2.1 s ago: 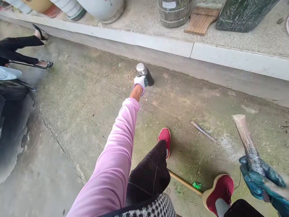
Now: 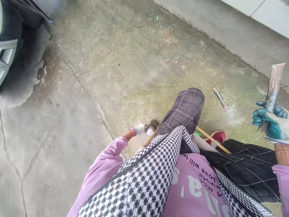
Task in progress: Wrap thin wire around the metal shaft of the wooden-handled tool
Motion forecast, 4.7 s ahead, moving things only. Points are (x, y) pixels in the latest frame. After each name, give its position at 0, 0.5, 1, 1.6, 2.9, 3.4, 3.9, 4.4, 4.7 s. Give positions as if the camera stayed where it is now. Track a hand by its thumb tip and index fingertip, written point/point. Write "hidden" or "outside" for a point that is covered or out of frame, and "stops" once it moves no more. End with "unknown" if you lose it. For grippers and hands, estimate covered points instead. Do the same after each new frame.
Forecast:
wire-wrapped wooden-handled tool: (272, 96) (260, 103) (258, 105) (257, 100) (225, 121) (244, 103) (225, 123) (230, 118) (221, 122)
right hand: (255, 116)/(258, 105) (243, 118)/(248, 110) (243, 120)/(246, 114) (247, 120)/(245, 113) (238, 134)/(236, 133) (245, 118)/(243, 111) (232, 132)/(230, 124) (241, 132)/(238, 130) (230, 136)/(226, 131)

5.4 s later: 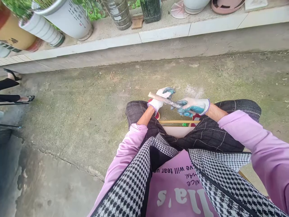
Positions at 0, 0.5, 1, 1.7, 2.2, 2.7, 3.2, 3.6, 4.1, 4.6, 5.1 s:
wire-wrapped wooden-handled tool: (166, 101) (172, 86) (176, 80) (176, 80) (178, 77) (175, 78) (171, 83) (167, 90) (175, 76) (172, 81) (180, 73)
left hand: (176, 92)/(173, 93) (175, 103)/(176, 104) (171, 81)/(179, 92) (170, 83)/(178, 88) (173, 88)/(178, 87) (171, 91)/(175, 86) (169, 91)/(174, 87) (170, 92)/(174, 91) (172, 94)/(175, 92) (174, 96)/(173, 93) (172, 91)/(175, 88)
right hand: (179, 113)/(173, 111) (174, 99)/(178, 97) (177, 95)/(182, 92) (178, 97)/(181, 93) (180, 93)/(180, 90) (178, 93)/(182, 91) (179, 93)/(178, 92) (179, 97)/(177, 93) (182, 90)/(182, 87) (174, 99)/(174, 95) (179, 92)/(179, 88)

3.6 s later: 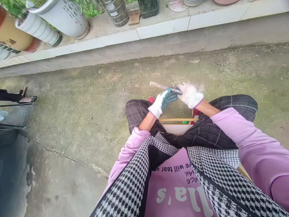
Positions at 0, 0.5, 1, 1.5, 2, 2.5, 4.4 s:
wire-wrapped wooden-handled tool: (166, 88) (175, 73) (170, 79) (179, 70) (172, 77) (174, 76) (172, 73)
right hand: (179, 94)/(176, 90) (182, 87)/(181, 84) (173, 97)/(173, 93) (178, 90)/(179, 85) (177, 91)/(180, 91) (177, 92)/(176, 90) (176, 88)/(175, 86)

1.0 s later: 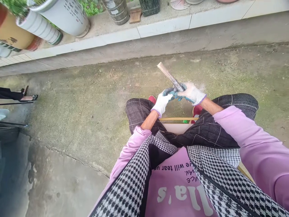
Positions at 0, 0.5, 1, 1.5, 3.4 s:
wire-wrapped wooden-handled tool: (171, 78) (180, 69) (173, 76) (174, 75) (173, 72)
left hand: (174, 92)/(173, 89) (172, 87)/(175, 85) (174, 90)/(178, 90) (170, 87)/(174, 84) unknown
right hand: (173, 96)/(174, 92) (179, 89)/(180, 84) (178, 91)/(180, 90) (177, 92)/(177, 89) (177, 87)/(176, 86)

